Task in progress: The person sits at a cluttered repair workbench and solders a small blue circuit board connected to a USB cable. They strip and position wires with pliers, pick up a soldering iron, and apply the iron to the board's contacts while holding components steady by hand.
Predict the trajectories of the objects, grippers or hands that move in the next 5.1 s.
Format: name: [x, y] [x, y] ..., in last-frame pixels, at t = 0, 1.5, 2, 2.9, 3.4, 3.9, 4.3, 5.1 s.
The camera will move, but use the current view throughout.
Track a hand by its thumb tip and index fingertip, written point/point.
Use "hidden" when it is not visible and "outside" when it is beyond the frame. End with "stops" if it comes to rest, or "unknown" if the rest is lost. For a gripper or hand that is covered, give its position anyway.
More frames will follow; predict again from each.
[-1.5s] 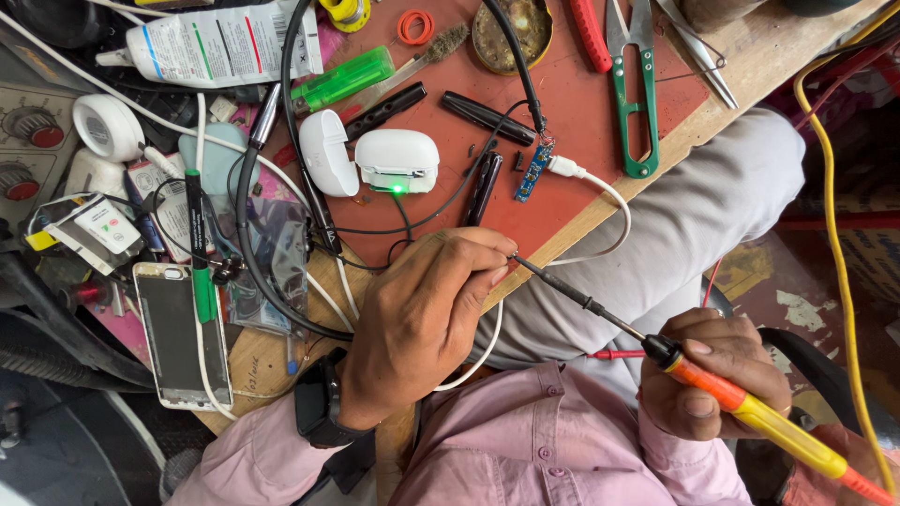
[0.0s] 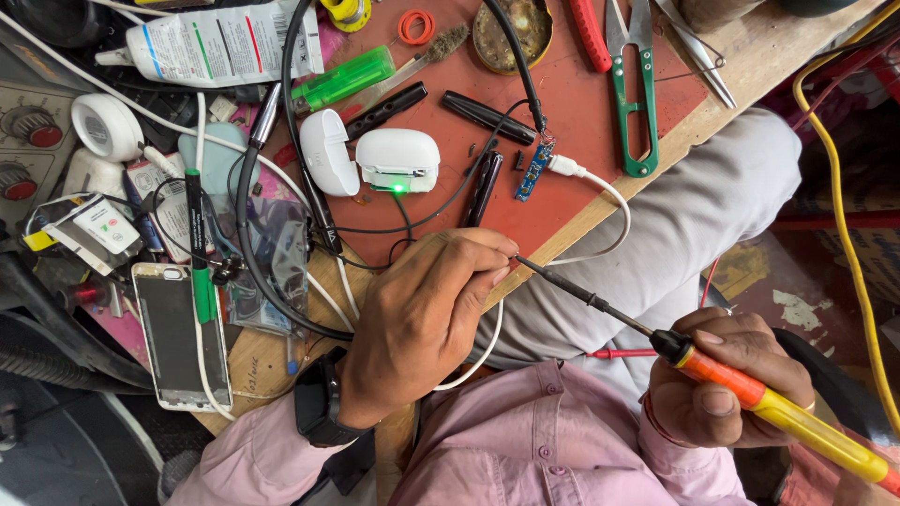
soldering iron with orange and yellow handle: [700, 364] [701, 354] [698, 357] [726, 372] [728, 369] [713, 365] [702, 362] [696, 359]
left hand: [489, 270]/[491, 259] [490, 267]/[492, 258] [489, 266]/[491, 257] [511, 279]/[511, 281] [517, 271]/[523, 271] [527, 267]/[532, 268] stops
right hand: [727, 391]/[738, 352] [735, 383]/[747, 345] [730, 388]/[742, 350] [767, 411]/[773, 366] [770, 403]/[770, 358] [747, 396]/[743, 349] [734, 393]/[728, 342] [722, 389]/[711, 336]

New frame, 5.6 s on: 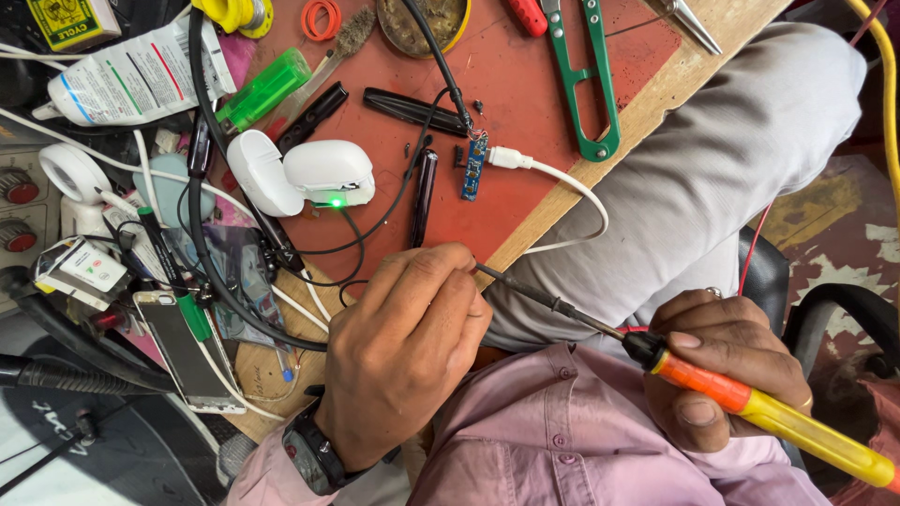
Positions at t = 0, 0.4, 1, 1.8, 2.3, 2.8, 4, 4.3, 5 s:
soldering iron with orange and yellow handle: [672, 368] [680, 367] [681, 365] [675, 361] [673, 364] [670, 364] [705, 371] [695, 369] [668, 360]
right hand: [698, 407]/[697, 341] [712, 405]/[714, 346] [711, 401]/[716, 340] [702, 398]/[702, 337] [698, 401]/[696, 337] [694, 397]/[692, 335] [745, 412]/[744, 351] [730, 403]/[732, 348] [690, 397]/[684, 331]

